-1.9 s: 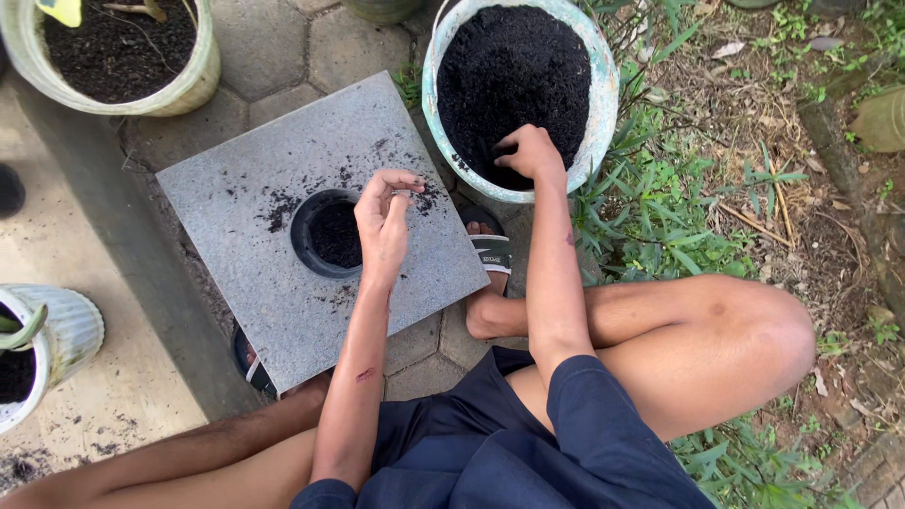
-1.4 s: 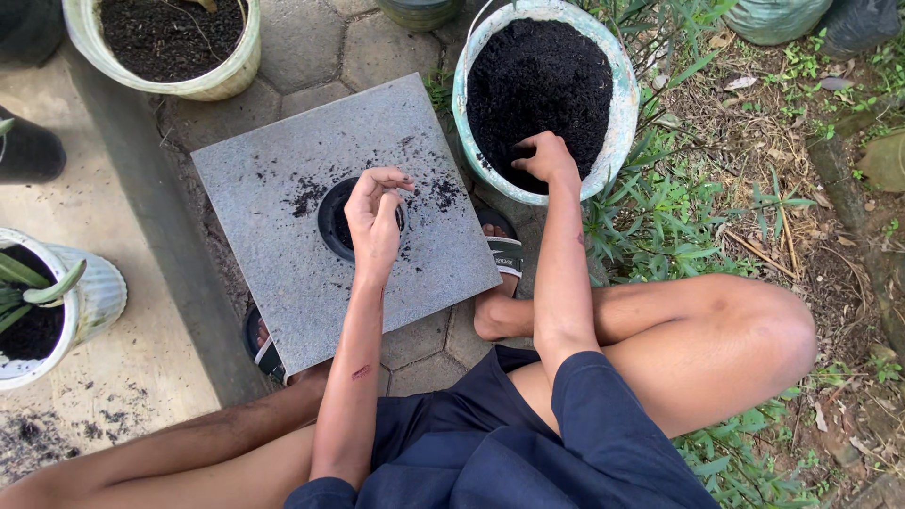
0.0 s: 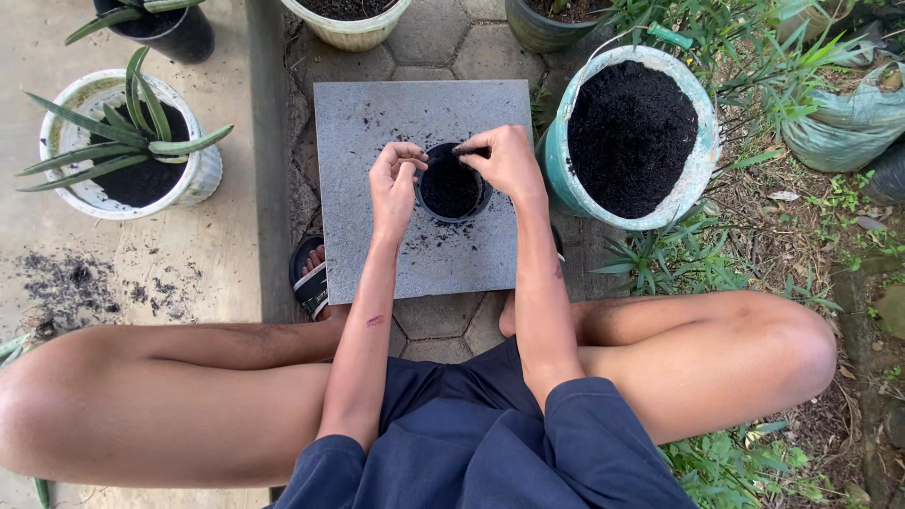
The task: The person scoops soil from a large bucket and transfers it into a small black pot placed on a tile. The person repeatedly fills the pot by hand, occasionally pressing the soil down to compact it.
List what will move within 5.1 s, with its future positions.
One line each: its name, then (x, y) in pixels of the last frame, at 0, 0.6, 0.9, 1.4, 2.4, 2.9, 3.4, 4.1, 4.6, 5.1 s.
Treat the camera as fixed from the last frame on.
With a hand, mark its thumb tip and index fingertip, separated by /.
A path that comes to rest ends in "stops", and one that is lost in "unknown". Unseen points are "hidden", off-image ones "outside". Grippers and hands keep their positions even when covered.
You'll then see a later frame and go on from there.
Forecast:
handful of dark soil: (467, 153) (462, 158) (459, 162) (449, 167) hidden hidden hidden hidden hidden hidden
left hand: (408, 168)/(420, 156) (409, 167)/(421, 154) (407, 166)/(420, 153) (407, 163)/(419, 152) (413, 162)/(424, 151) (412, 163)/(426, 149) (457, 159)/(474, 149) (540, 189)/(560, 185) (530, 183)/(549, 179) (519, 178)/(540, 172)
right hand: (462, 156)/(456, 143) (453, 165)/(450, 153) (451, 169)/(446, 155) (449, 167)/(439, 157) (452, 173)/(447, 165) (449, 163)/(446, 156) (594, 133)/(597, 119) (580, 192)/(583, 189) (578, 192)/(580, 188) (587, 182)/(582, 183)

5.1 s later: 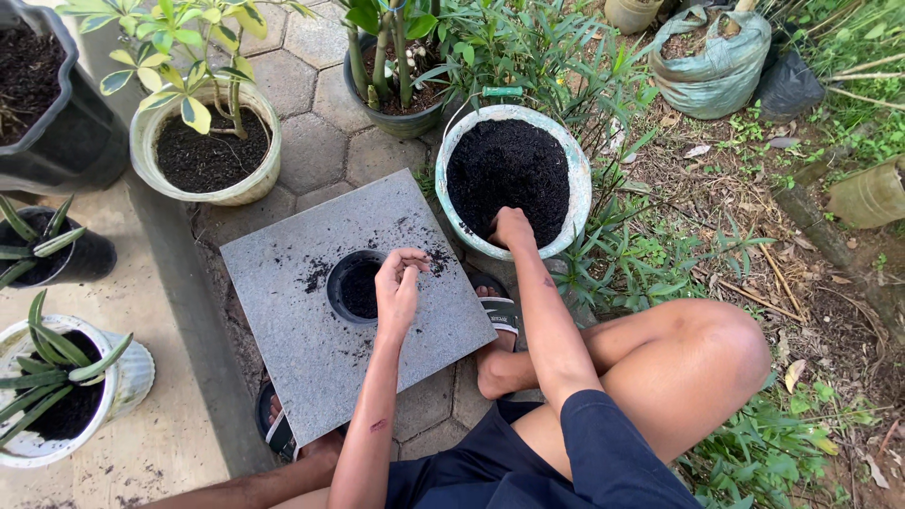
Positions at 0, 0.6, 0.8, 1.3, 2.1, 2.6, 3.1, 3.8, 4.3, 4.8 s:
handful of dark soil: hidden (494, 230) (472, 211) (383, 239) (355, 265) (357, 263) (352, 265) (351, 266) hidden hidden
left hand: (410, 269)/(424, 257) (359, 281)/(369, 268) (317, 292)/(323, 279) (287, 305)/(292, 293) (285, 301)/(289, 288) (288, 299)/(291, 285) (302, 296)/(307, 281) (303, 297)/(309, 284) (305, 294)/(310, 281) (310, 291)/(314, 279)
right hand: (495, 232)/(491, 233) (483, 231)/(483, 222) (463, 217)/(462, 206) (373, 248)/(368, 233) (350, 275)/(342, 265) (352, 270)/(343, 264) (347, 269)/(346, 266) (349, 270)/(345, 264) (355, 279)/(341, 274) (355, 286)/(342, 284)

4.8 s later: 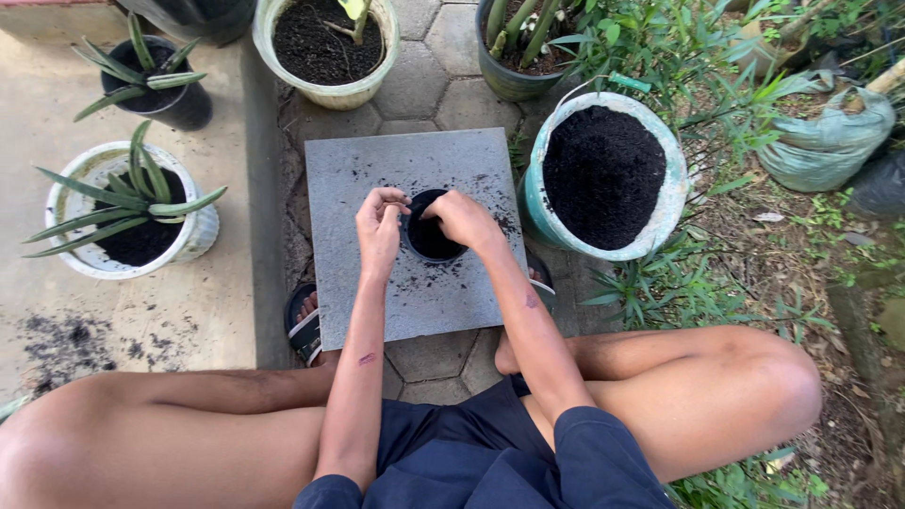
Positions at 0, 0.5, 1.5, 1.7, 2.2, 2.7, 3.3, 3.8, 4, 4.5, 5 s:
handful of dark soil: hidden hidden hidden hidden hidden hidden hidden hidden (564, 197) (563, 152) (447, 188)
left hand: (395, 210)/(404, 199) (395, 209)/(404, 199) (408, 204)/(420, 194) (416, 204)/(429, 193) (463, 212)/(479, 207) (461, 207)/(478, 202) (459, 208)/(474, 203) (460, 209)/(475, 203) (456, 212)/(472, 204) (422, 209)/(437, 198) (384, 218)/(396, 206)
right hand: (433, 221)/(420, 216) (430, 223)/(426, 220) (528, 150)/(528, 139) (566, 191)/(575, 174) (538, 213)/(543, 201) (544, 211)/(549, 202) (553, 217)/(548, 209) (553, 211)/(550, 204) (558, 200)/(558, 191) (555, 151)/(558, 141) (436, 195)/(432, 183)

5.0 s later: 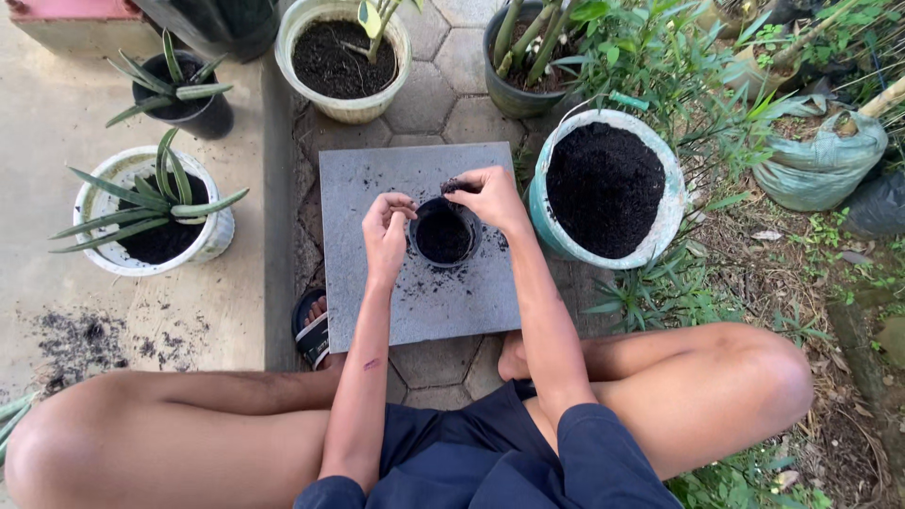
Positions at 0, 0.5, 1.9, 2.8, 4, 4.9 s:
left hand: (399, 216)/(411, 204) (400, 210)/(412, 198) (399, 208)/(410, 195) (406, 204)/(418, 193) (417, 201)/(429, 190) (492, 210)/(507, 203)
right hand: (449, 194)/(445, 183) (444, 206)/(441, 195) (446, 206)/(441, 197) (435, 217)/(437, 214) (446, 214)/(434, 210) (569, 191)/(569, 176)

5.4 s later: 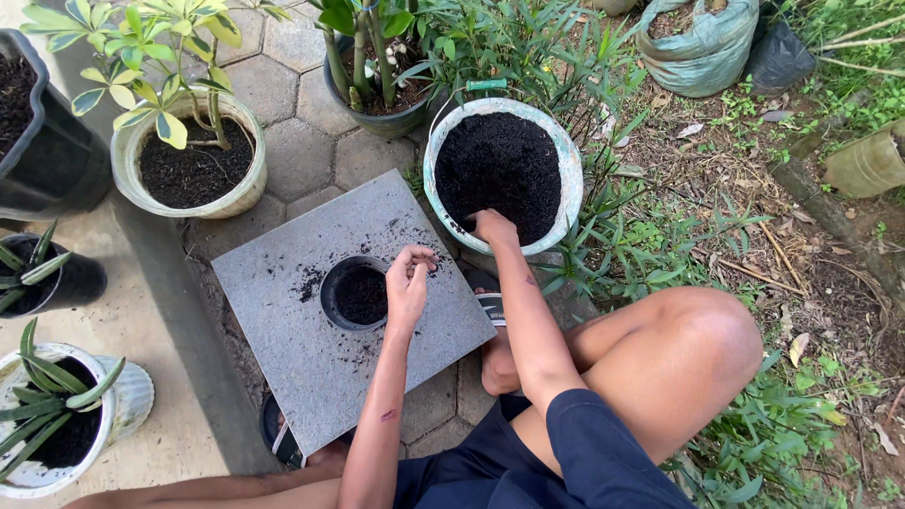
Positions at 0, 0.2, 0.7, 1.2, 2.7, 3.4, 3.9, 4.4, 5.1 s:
handful of dark soil: hidden hidden hidden hidden (347, 243) (347, 285) hidden hidden hidden
left hand: (421, 265)/(433, 255) (425, 268)/(438, 259) (423, 272)/(437, 260) (420, 271)/(432, 259) (249, 323)/(251, 308) (256, 331)/(256, 318) (262, 327)/(262, 312) (261, 327)/(261, 311) (283, 316)/(286, 302)
right hand: (469, 234)/(469, 218) (468, 236)/(469, 221) (475, 226)/(472, 218) (470, 232)/(468, 224) (340, 262)/(334, 248) (346, 295)/(343, 289) (340, 296)/(341, 293) (348, 301)/(338, 295) (341, 298)/(340, 295)

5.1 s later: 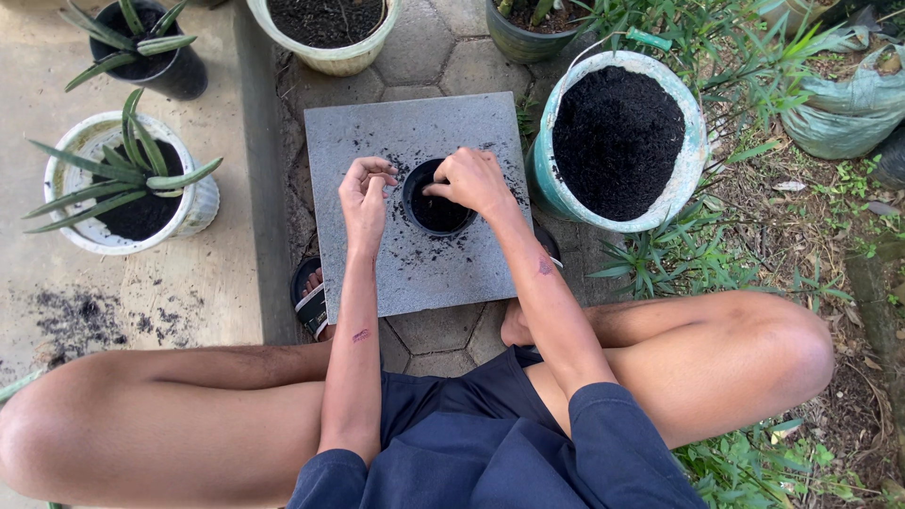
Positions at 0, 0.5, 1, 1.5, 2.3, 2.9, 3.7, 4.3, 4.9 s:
handful of dark soil: hidden hidden hidden hidden (598, 160) (472, 151) (445, 168) (442, 178) hidden
left hand: (380, 181)/(389, 168) (412, 170)/(422, 156) (516, 195)/(533, 192) (520, 194)/(539, 191) (471, 175)/(487, 167) (373, 177)/(385, 165) (363, 177)/(372, 164) stops
right hand: (432, 189)/(432, 186) (515, 143)/(515, 127) (586, 185)/(598, 152) (574, 209)/(575, 193) (591, 157)/(593, 149) (453, 165)/(454, 149) (446, 178)/(438, 170) (448, 180)/(436, 178) (432, 185)/(426, 180)

